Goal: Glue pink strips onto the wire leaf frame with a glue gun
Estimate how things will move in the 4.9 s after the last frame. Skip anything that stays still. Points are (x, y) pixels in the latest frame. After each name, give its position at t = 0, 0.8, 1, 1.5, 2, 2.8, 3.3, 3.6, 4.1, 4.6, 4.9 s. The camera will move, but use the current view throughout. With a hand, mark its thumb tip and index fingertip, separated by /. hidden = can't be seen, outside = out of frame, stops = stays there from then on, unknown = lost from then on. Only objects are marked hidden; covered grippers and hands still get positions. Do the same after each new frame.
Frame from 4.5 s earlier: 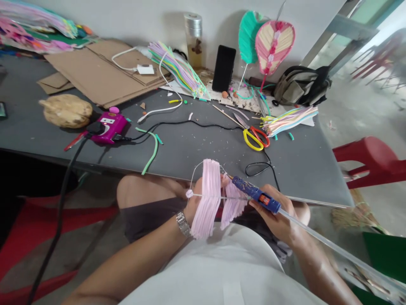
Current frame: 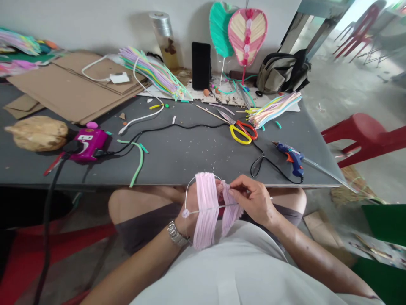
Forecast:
wire leaf frame with pink strips: (213, 208) (214, 211) (214, 212) (213, 213) (213, 214) (211, 217) stops
left hand: (226, 186)/(221, 189) (229, 190)/(221, 199) (226, 191)/(222, 195) (223, 191)/(221, 194) (223, 197)/(221, 193) (225, 194)/(222, 199) (227, 197)/(222, 196) (229, 198)/(221, 201) (227, 199)/(216, 205) (228, 201)/(221, 205) (228, 201)/(220, 202)
right hand: (231, 190)/(231, 191) (234, 191)/(224, 187) (234, 190)/(224, 188) (233, 191)/(223, 189) (234, 191)/(223, 190) (229, 197)/(219, 198) (232, 196)/(223, 196) (226, 191)/(227, 195) (227, 192)/(225, 197) (229, 194)/(227, 199) (225, 192)/(224, 196)

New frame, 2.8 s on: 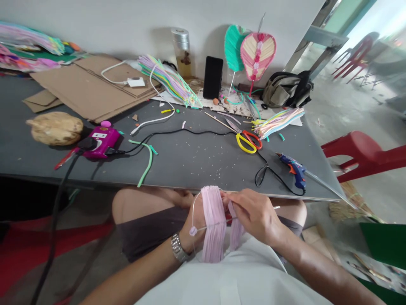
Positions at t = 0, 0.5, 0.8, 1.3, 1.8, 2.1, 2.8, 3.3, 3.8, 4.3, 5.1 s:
wire leaf frame with pink strips: (218, 222) (219, 225) (221, 225) (219, 224) (221, 226) (220, 224) (219, 223) (223, 223) (220, 216) (215, 206) (209, 194)
left hand: (234, 201)/(229, 205) (235, 204)/(228, 203) (236, 205)/(226, 207) (234, 205)/(222, 211) (236, 207)/(227, 211) (234, 207)/(226, 208) (232, 208)/(225, 207) (236, 205)/(226, 211) (238, 196)/(233, 199) unknown
right hand: (236, 203)/(226, 204) (239, 203)/(229, 202) (233, 198)/(233, 202) (233, 199)/(232, 203) (235, 201)/(234, 205) (233, 198)/(231, 202) (238, 197)/(232, 197) (256, 201)/(252, 194) (249, 189)/(247, 183) (242, 177)/(240, 173) (237, 177)/(235, 173)

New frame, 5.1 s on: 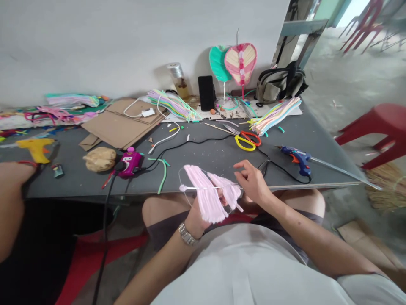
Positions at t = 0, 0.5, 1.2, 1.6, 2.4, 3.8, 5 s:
wire leaf frame with pink strips: (211, 191) (215, 166) (218, 176) (216, 172) (222, 174) (218, 177) (221, 177)
left hand: (221, 186)/(219, 188) (230, 180)/(227, 178) (230, 189)/(230, 185) (229, 185)/(226, 184) (224, 185)/(225, 184) (222, 188)/(222, 190) (223, 187)/(222, 189)
right hand: (237, 174)/(235, 171) (232, 184)/(233, 181) (259, 172)/(257, 177) (246, 176)/(251, 187) (230, 183)/(229, 188) (225, 185)/(225, 193) (239, 177)/(242, 179)

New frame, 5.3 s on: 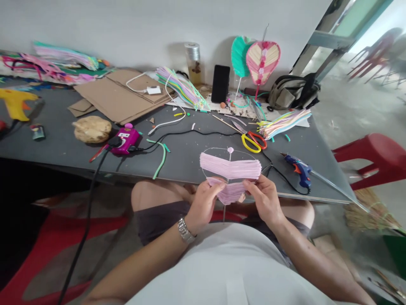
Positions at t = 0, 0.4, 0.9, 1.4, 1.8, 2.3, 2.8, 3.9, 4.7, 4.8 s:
blue glue gun: (299, 168) (299, 168) (299, 168) (299, 168) (301, 167) (305, 163) (333, 175) (259, 200) (258, 193) (258, 193)
wire leaf frame with pink strips: (228, 175) (237, 177) (219, 170) (214, 171) (216, 171) (218, 172) (221, 171) (219, 171) (223, 172) (222, 172)
left hand: (226, 183)/(225, 186) (229, 179)/(219, 171) (208, 184)/(217, 181) (214, 177)/(212, 176) (216, 178)/(214, 177) (219, 178)/(218, 173) (219, 176)/(217, 176) (216, 173)/(216, 174) (217, 175)/(220, 178) (217, 175)/(221, 179)
right hand: (243, 181)/(243, 183) (230, 200)/(231, 200) (213, 203)/(214, 193) (234, 197)/(229, 194) (301, 174)/(315, 180) (305, 174)/(306, 174) (309, 185)/(304, 177) (250, 210)/(250, 207) (249, 204)/(250, 205) (249, 203)/(251, 205)

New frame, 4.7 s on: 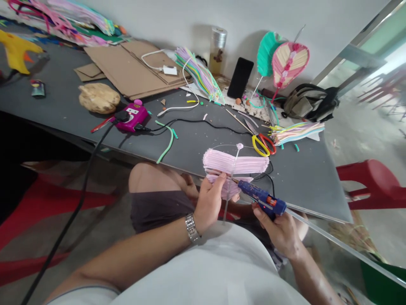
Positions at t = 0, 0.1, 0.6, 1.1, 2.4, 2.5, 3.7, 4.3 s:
blue glue gun: (264, 198) (264, 198) (264, 190) (265, 187) (263, 182) (263, 182) (297, 182) (282, 163)
left hand: (228, 172)/(228, 175) (228, 172)/(229, 177) (229, 171)/(233, 179) (229, 171)/(233, 180) (230, 171)/(236, 178) (231, 171)/(236, 177) (228, 173)/(231, 179) (228, 173)/(231, 175)
right hand: (254, 208)/(253, 209) (255, 207)/(254, 209) (257, 201)/(256, 206) (261, 201)/(259, 202) (263, 197)/(261, 201) (263, 196)/(261, 201) (280, 190)/(276, 189) (258, 168)/(266, 163)

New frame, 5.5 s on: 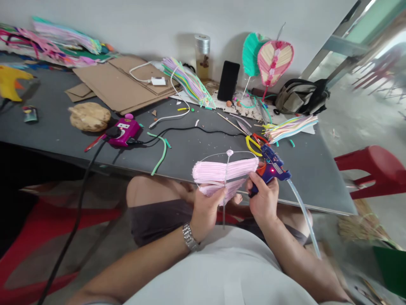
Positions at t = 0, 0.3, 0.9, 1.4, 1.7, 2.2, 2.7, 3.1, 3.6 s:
blue glue gun: (273, 165) (262, 172) stops
left hand: (229, 188)/(228, 183) (230, 188)/(227, 181) (226, 185)/(224, 181) (226, 188)/(224, 183) (227, 188)/(227, 182) (227, 188)/(226, 178) (227, 187)/(228, 180) (228, 186)/(227, 180) (221, 179)/(221, 176)
right hand: (250, 172)/(256, 172) (238, 181)/(245, 185) (237, 181)/(241, 183) (236, 181)/(239, 183) (235, 182)/(239, 184) (234, 182)/(239, 187) (235, 181)/(238, 185) (236, 180)/(240, 183) (237, 180)/(243, 184)

